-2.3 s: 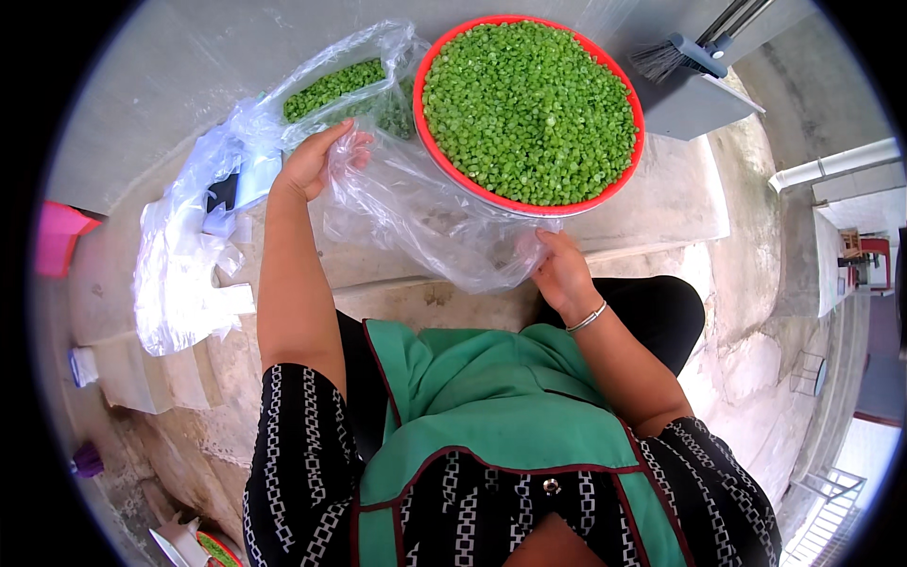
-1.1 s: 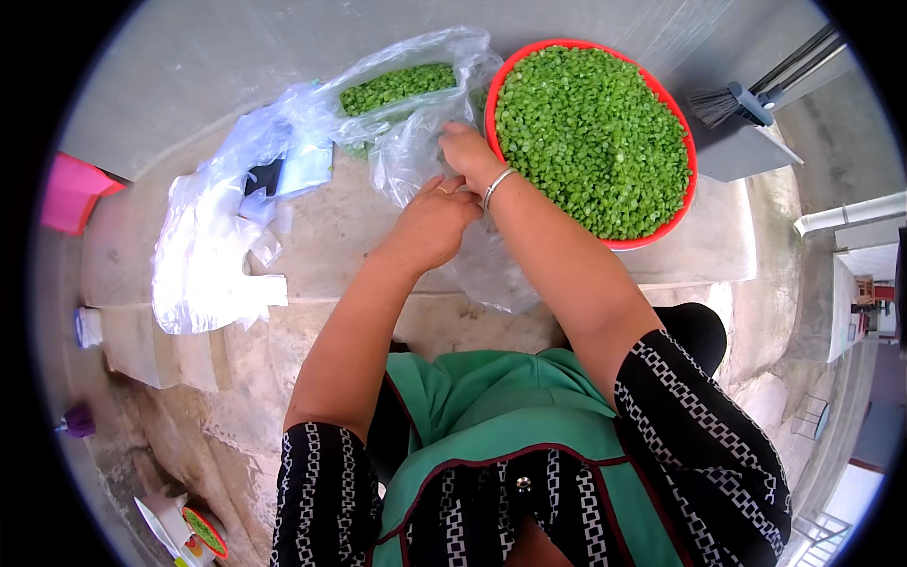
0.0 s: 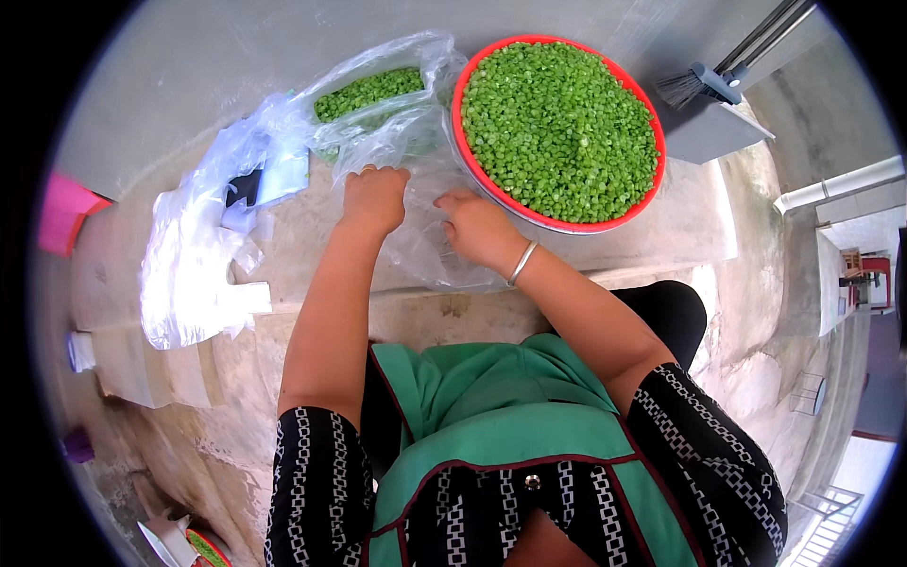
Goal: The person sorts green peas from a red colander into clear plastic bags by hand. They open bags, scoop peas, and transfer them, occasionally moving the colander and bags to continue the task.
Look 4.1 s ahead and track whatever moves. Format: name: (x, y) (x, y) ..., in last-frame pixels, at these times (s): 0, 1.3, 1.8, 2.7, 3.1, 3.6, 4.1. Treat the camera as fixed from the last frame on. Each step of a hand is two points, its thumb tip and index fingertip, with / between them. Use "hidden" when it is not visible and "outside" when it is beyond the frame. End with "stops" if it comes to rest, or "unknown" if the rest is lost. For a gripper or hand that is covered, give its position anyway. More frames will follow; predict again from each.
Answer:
handful of green peas: hidden (580, 111) (453, 145) (457, 223) (457, 223) (562, 104) (554, 97)
left hand: (392, 206)/(399, 178) (566, 88)/(560, 81) (426, 117)/(419, 108) (510, 83)/(500, 76) (544, 69)/(519, 62) (567, 71)/(536, 66) (546, 64)/(517, 63)
right hand: (447, 226)/(440, 205) (595, 92)/(586, 87) (458, 109)/(447, 104) (598, 67)/(588, 71) (586, 85)/(592, 85) (587, 75)/(578, 74) (575, 64)/(564, 62)

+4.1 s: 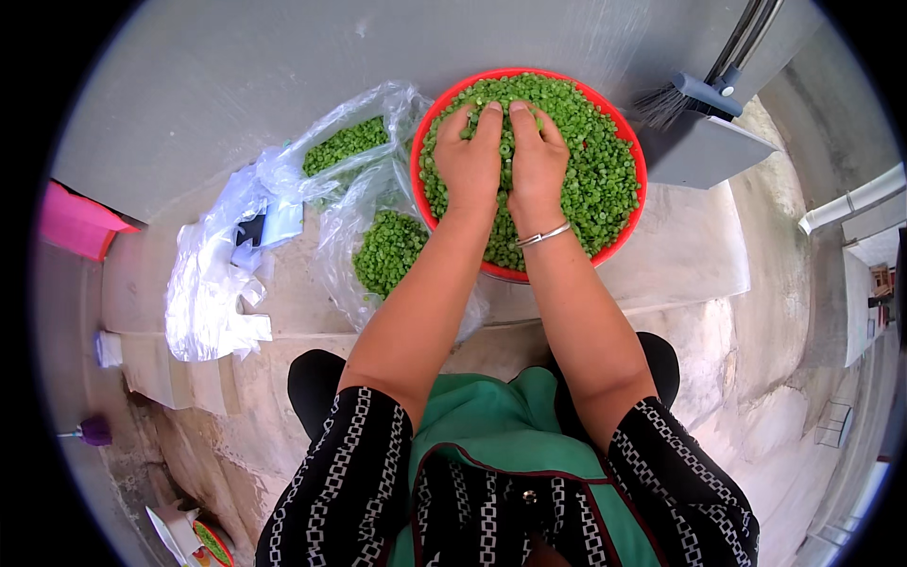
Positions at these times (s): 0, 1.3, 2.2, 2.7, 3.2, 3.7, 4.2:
handful of green peas: (506, 142) hidden (531, 158) (473, 160) (398, 232) hidden hidden
left hand: (491, 108)/(470, 109) (482, 164)/(452, 149) (534, 116)/(523, 111) (460, 119)/(455, 113) (381, 230)/(375, 215) (370, 241)/(371, 226) (379, 255)/(382, 243)
right hand: (518, 104)/(511, 103) (602, 161)/(622, 152) (552, 116)/(552, 116) (484, 114)/(491, 107) (392, 237)/(395, 213) (392, 255)/(384, 245) (400, 315)/(401, 303)

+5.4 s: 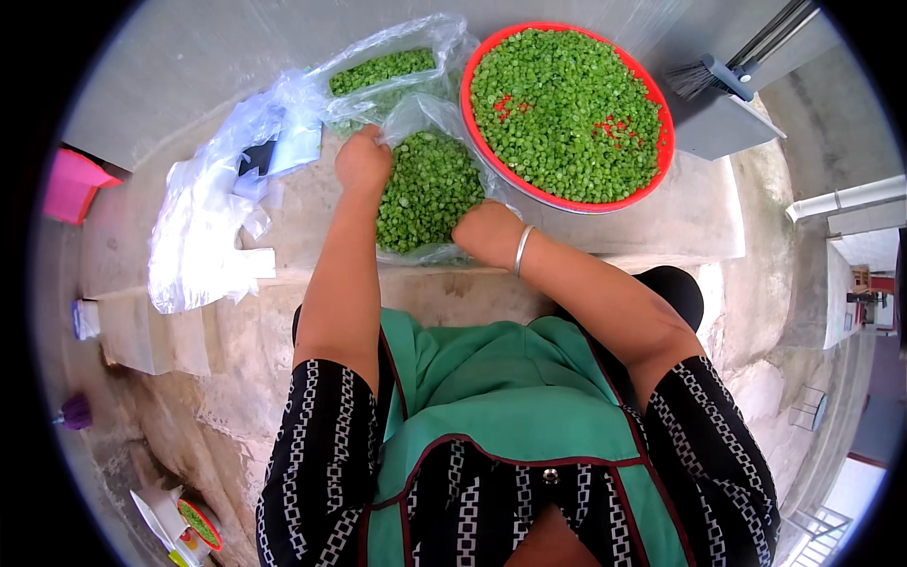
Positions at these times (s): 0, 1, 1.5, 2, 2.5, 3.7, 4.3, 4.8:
handful of green peas: hidden hidden hidden hidden (586, 86) (414, 159) (512, 134) (579, 123)
left hand: (383, 147)/(376, 133) (434, 124)/(448, 102) (498, 73)/(488, 58) (552, 62)/(543, 62) (582, 56)/(557, 54) (402, 152)/(403, 136) (564, 138)/(521, 114) (577, 99)/(549, 87)
right hand: (477, 246)/(476, 245) (492, 252)/(493, 230) (647, 91)/(647, 91) (592, 72)/(582, 78) (609, 61)/(594, 63) (429, 143)/(422, 133) (639, 128)/(649, 132) (599, 105)/(589, 104)

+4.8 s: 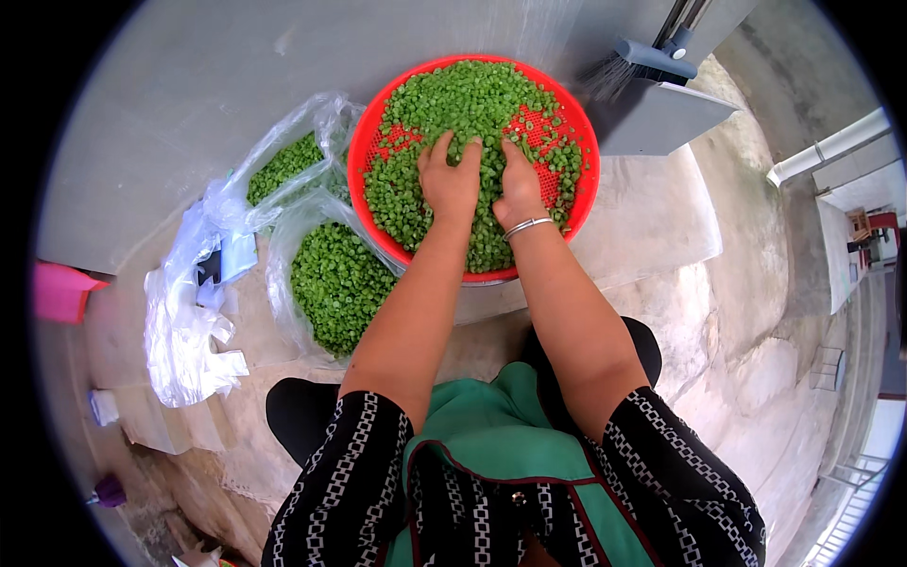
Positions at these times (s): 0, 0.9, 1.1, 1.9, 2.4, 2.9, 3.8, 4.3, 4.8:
clear plastic bag: (337, 281) (337, 281) (337, 281) (337, 281) (356, 277) (342, 273) (309, 281) stops
handful of green peas: (490, 167) (360, 194) (335, 246) hidden hidden hidden hidden hidden hidden
left hand: (477, 143)/(449, 136) (356, 181)/(338, 171) (326, 233)/(316, 221) (299, 245)/(304, 226) (310, 263)/(310, 246) (286, 245)/(279, 228) (242, 253)/(239, 247) (247, 237)/(240, 228) (396, 107)/(386, 98)
right hand: (507, 141)/(501, 138) (371, 166)/(365, 162) (330, 222)/(328, 213) (332, 282)/(320, 277) (372, 348)/(367, 341) (379, 306)/(384, 301) (349, 294)/(346, 280) (341, 207)/(341, 203) (551, 81)/(550, 80)

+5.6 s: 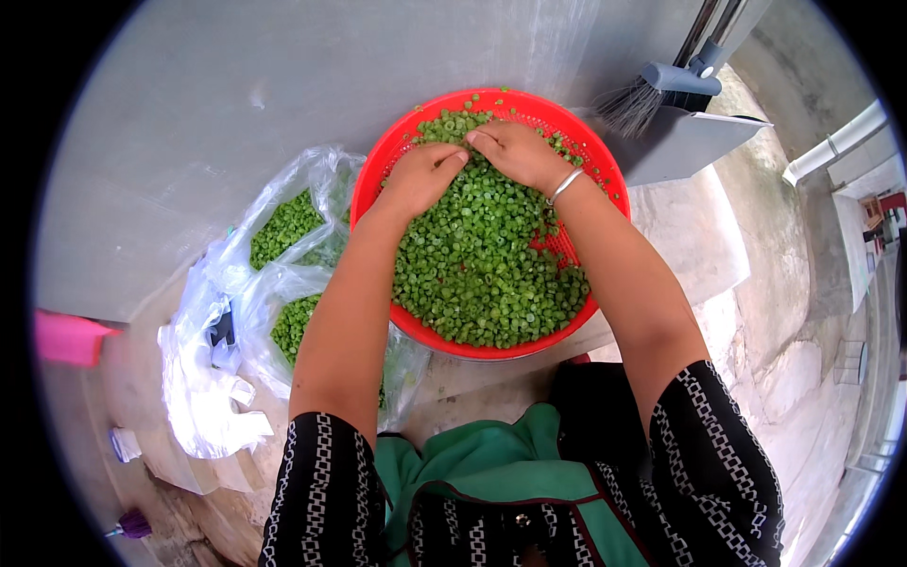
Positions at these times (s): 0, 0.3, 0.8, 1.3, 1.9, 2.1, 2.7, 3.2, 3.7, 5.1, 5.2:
handful of green peas: hidden hidden (501, 182) (336, 277) hidden hidden hidden hidden hidden hidden hidden
left hand: (453, 149)/(452, 146) (445, 168)/(432, 159) (487, 154)/(467, 146) (309, 254)/(303, 244) (301, 319)/(298, 307) (299, 325)/(294, 310) (302, 341)/(285, 316) (257, 358)/(244, 338) (184, 395)/(179, 385) (230, 378)/(223, 370) (212, 398)/(204, 389)
right hand: (479, 129)/(477, 132) (517, 144)/(515, 145) (514, 148)/(505, 144) (323, 239)/(319, 235) (309, 328)/(309, 323) (304, 337)/(301, 333) (313, 348)/(299, 340) (280, 349)/(269, 341) (216, 390)/(213, 384) (152, 326)/(152, 329) (161, 329)/(163, 333)

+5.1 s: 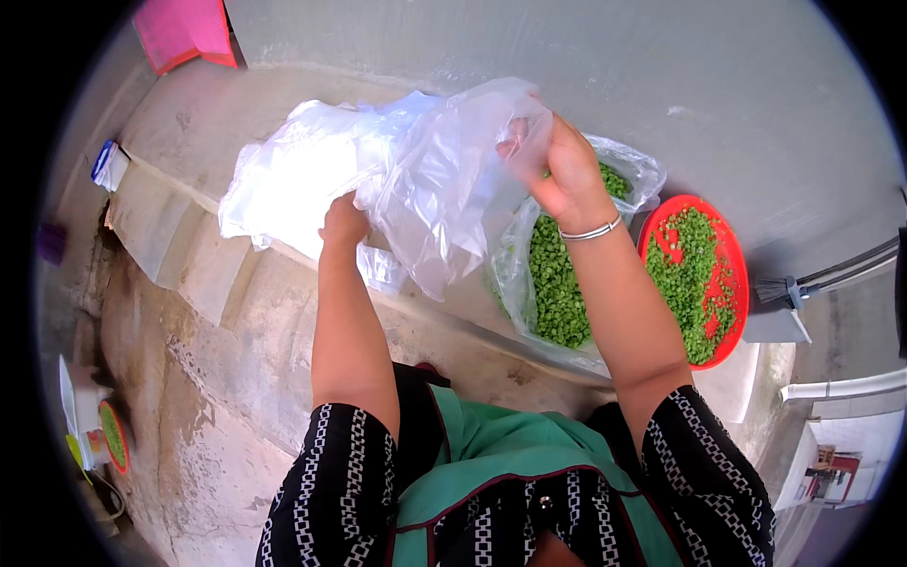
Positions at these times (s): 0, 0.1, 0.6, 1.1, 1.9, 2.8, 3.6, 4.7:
clear plastic bag: (453, 177) (501, 187) (593, 294) (615, 328) (623, 373) (677, 339) (662, 316) (685, 377)
left hand: (366, 207)/(356, 194) (354, 205)/(346, 188) (585, 238)/(580, 225) (591, 253)/(574, 248) (558, 247)/(554, 257) (636, 287)/(641, 284) (551, 261)/(552, 220) (619, 261)/(617, 260)
right hand: (535, 107)/(515, 104) (582, 133)/(560, 131) (708, 268)/(663, 265) (679, 341)/(666, 328) (700, 317)/(690, 328) (738, 301)/(730, 297) (752, 302)/(747, 309) (764, 378)/(751, 352)

